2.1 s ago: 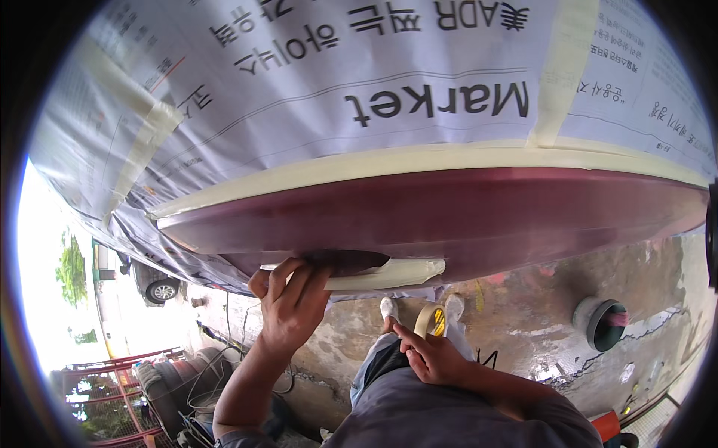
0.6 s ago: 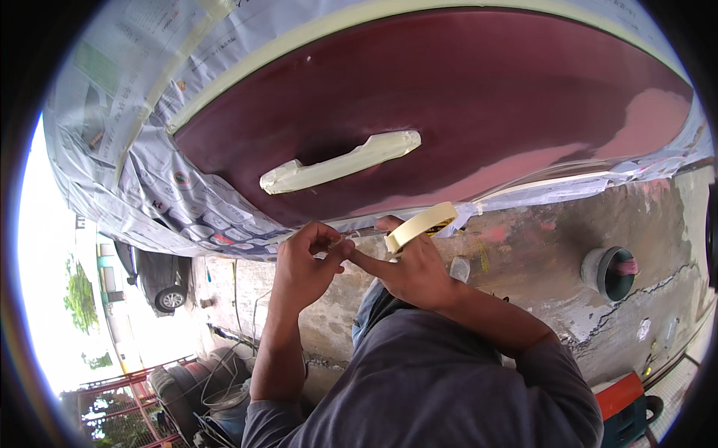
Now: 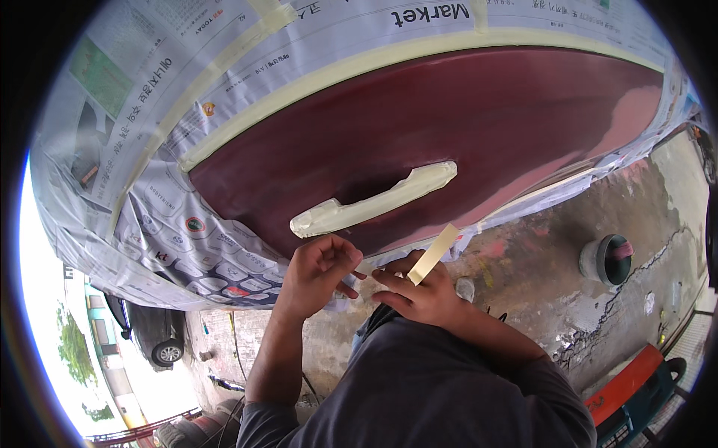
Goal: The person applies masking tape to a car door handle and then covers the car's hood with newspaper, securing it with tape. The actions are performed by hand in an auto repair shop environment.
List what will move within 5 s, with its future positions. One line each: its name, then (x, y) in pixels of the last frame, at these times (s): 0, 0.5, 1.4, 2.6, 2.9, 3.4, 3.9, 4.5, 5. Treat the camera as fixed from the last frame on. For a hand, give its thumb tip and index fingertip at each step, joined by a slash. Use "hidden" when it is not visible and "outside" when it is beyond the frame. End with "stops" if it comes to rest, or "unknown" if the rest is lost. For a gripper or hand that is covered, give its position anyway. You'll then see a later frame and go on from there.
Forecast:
roll of masking tape: (433, 254) (412, 268) (415, 252) (408, 239) (407, 237) (396, 243) (408, 241) (372, 264) (371, 271)
short strip of masking tape: (391, 243) (396, 219) hidden (349, 196) (347, 197) (362, 222) (355, 220) hidden hidden
left hand: (355, 255)/(356, 254) (309, 239)/(302, 214) (354, 190)/(347, 187) (342, 193)/(330, 192) (334, 186)/(318, 192) (325, 198)/(314, 200) (325, 200)/(328, 186) (314, 254)/(315, 244) (340, 244)/(345, 204)
right hand: (383, 292)/(378, 278) (398, 229)/(402, 233) (363, 214)/(374, 240) (357, 210)/(361, 239) (355, 207)/(361, 240) (346, 226)/(359, 238) (350, 222)/(361, 218) (329, 276)/(331, 267) (349, 279)/(343, 245)

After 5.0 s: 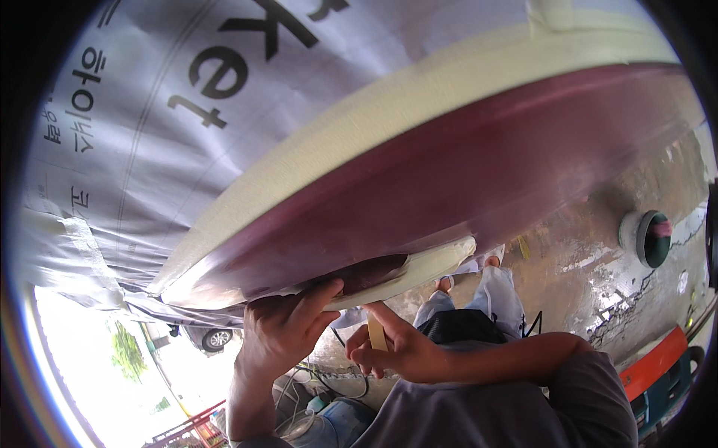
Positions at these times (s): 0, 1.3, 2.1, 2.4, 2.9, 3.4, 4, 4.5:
roll of masking tape: (377, 335) (436, 372) (479, 398) (494, 421) (594, 410) (486, 250) (420, 289) (486, 246)
strip of masking tape: hidden hidden (443, 370) (431, 321) (473, 351) (381, 253) (396, 247) (398, 231)
left hand: (339, 315)/(334, 280) (376, 340)/(377, 324) (441, 396)/(420, 356) (448, 321)/(416, 313) (445, 346)/(458, 322) (408, 270)/(398, 237) (429, 265)/(395, 211) (419, 260)/(419, 236)
right hand: (351, 356)/(347, 299) (416, 383)/(470, 340) (457, 400)/(458, 395) (475, 426)/(459, 422) (506, 369)/(486, 387) (397, 256)/(419, 237) (387, 272)/(365, 267) (399, 235)/(414, 241)

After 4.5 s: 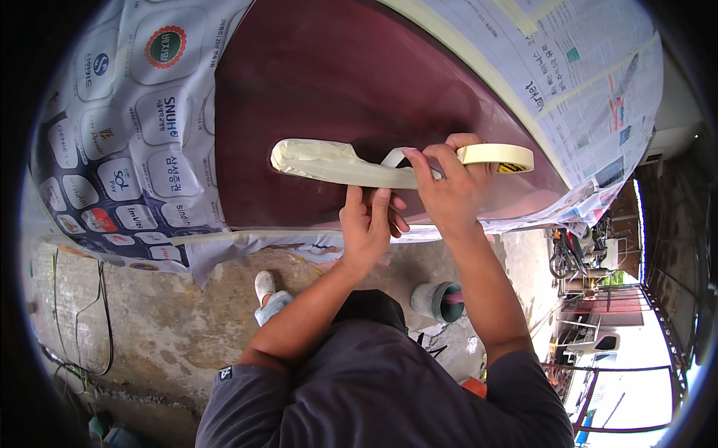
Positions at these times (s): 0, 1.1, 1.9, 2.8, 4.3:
roll of masking tape: (496, 158) (503, 173) (492, 158) (480, 198) (492, 270)
strip of masking tape: (394, 157) (404, 150) (411, 152) (410, 178) hidden
left hand: (385, 188)/(382, 175) (388, 178)/(381, 174) (394, 174)/(390, 172) (421, 208)/(384, 184) (430, 210)/(427, 202)
right hand: (408, 155)/(427, 159) (418, 145)/(446, 149) (421, 150)/(427, 151) (431, 203)/(419, 177) (457, 281)/(466, 249)

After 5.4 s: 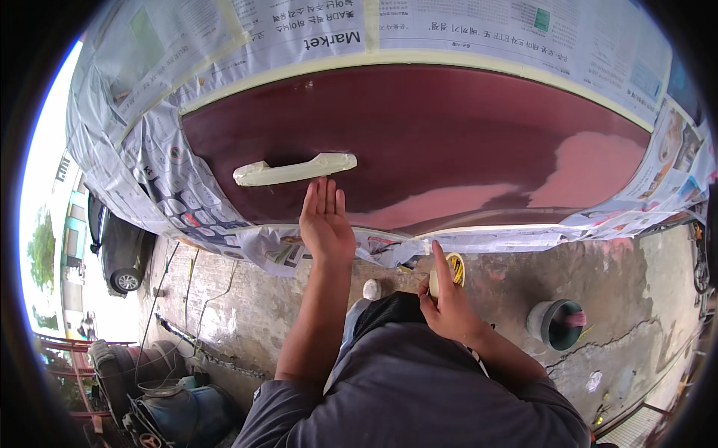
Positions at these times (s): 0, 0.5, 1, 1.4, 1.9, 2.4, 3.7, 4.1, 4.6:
roll of masking tape: (449, 273) (400, 256) (386, 236) (372, 206) (375, 143) (377, 141) (380, 147) (377, 136) (383, 195)
long strip of masking tape: hidden hidden (330, 241) (276, 203) (293, 157) (298, 161) (314, 161) (316, 155) (400, 221)
left hand: (307, 191)/(318, 181) (373, 263)/(374, 237) (310, 234)/(290, 230) (283, 200)/(252, 201) (270, 158)/(260, 162) (278, 162)/(269, 160) (283, 161)/(284, 153) (283, 179)/(279, 176) (296, 202)/(310, 182)
right hand: (427, 298)/(440, 243) (391, 283)/(404, 220) (367, 257)/(359, 234) (347, 237)/(362, 197) (321, 146)/(329, 148) (315, 153)/(332, 152) (339, 165)/(332, 154) (341, 150)/(338, 148) (372, 190)/(372, 184)

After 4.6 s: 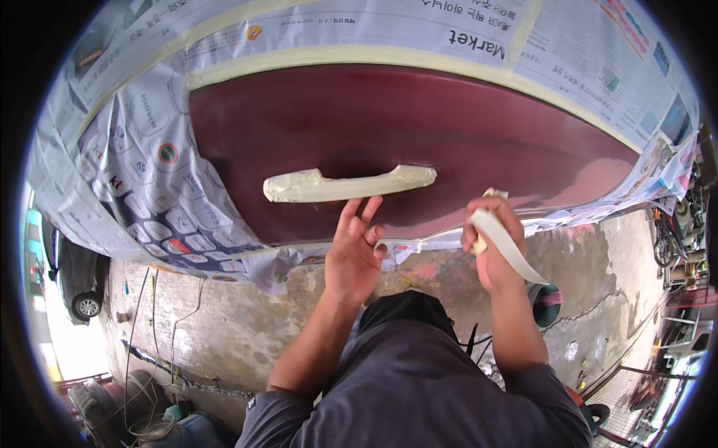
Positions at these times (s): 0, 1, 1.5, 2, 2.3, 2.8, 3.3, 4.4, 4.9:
roll of masking tape: (486, 221) (460, 231) (461, 239) (470, 266) (503, 259) (407, 272) (309, 279) (323, 307) (290, 244)
long strip of masking tape: (508, 248) (472, 270) (447, 281) (404, 282) (394, 294) (370, 322) hidden hidden hidden
left hand: (355, 222)/(360, 194) (469, 308)/(469, 261) (458, 294)/(433, 254) (378, 269)/(381, 256) (366, 285)/(383, 270) (322, 270)/(379, 219) (304, 289)/(320, 268) (330, 332)/(338, 308) (283, 292)/(302, 228)
right hand: (474, 214)/(470, 208) (450, 279)/(440, 253) (427, 280)/(418, 242) (443, 284)/(445, 258) (456, 281)/(465, 257) (371, 338)/(375, 323) (427, 186)/(418, 175) (370, 174)/(353, 176) (365, 174)/(354, 183)

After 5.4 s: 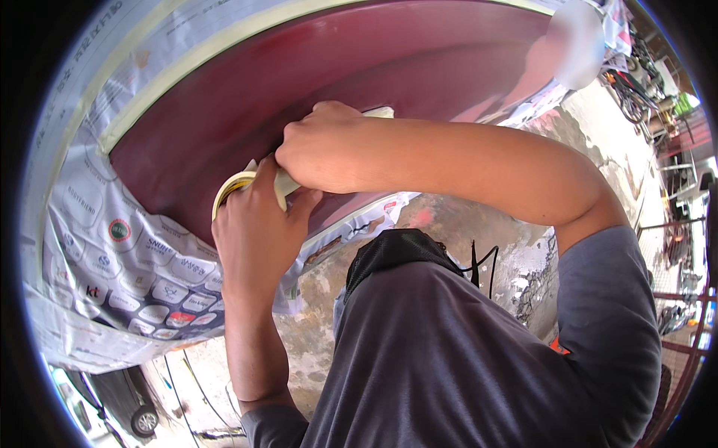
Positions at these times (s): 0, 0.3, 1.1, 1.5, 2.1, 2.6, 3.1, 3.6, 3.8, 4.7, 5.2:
roll of masking tape: (241, 194) (241, 202) (255, 201) (252, 277) (331, 251) (312, 250) (295, 272) (340, 291) (312, 294) (268, 155) (303, 143)
long strip of masking tape: hidden hidden (328, 183) (264, 243) (428, 276) (373, 285) (355, 314) (385, 349) (348, 361) (354, 191) (382, 193)
small piece of masking tape: hidden hidden hidden hidden (374, 225) (361, 244) (359, 192) hidden hidden hidden hidden
left hand: (310, 192)/(279, 176) (313, 193)/(290, 168) (303, 192)/(293, 193) (248, 266)/(249, 263) (420, 281)/(398, 243) (357, 286)/(366, 273) (342, 311)/(343, 285) (371, 343)/(378, 314) (334, 351)/(345, 323) (329, 192)/(320, 156) (372, 185)/(344, 107)
right hand: (323, 176)/(322, 170) (322, 157)/(313, 149) (360, 175)/(356, 161) (467, 262)/(465, 248) (368, 207)/(354, 176) (382, 212)/(371, 223) (361, 194)/(360, 202) (339, 159)/(337, 160) (339, 156)/(337, 153) (321, 157)/(312, 155) (314, 154)/(300, 161)

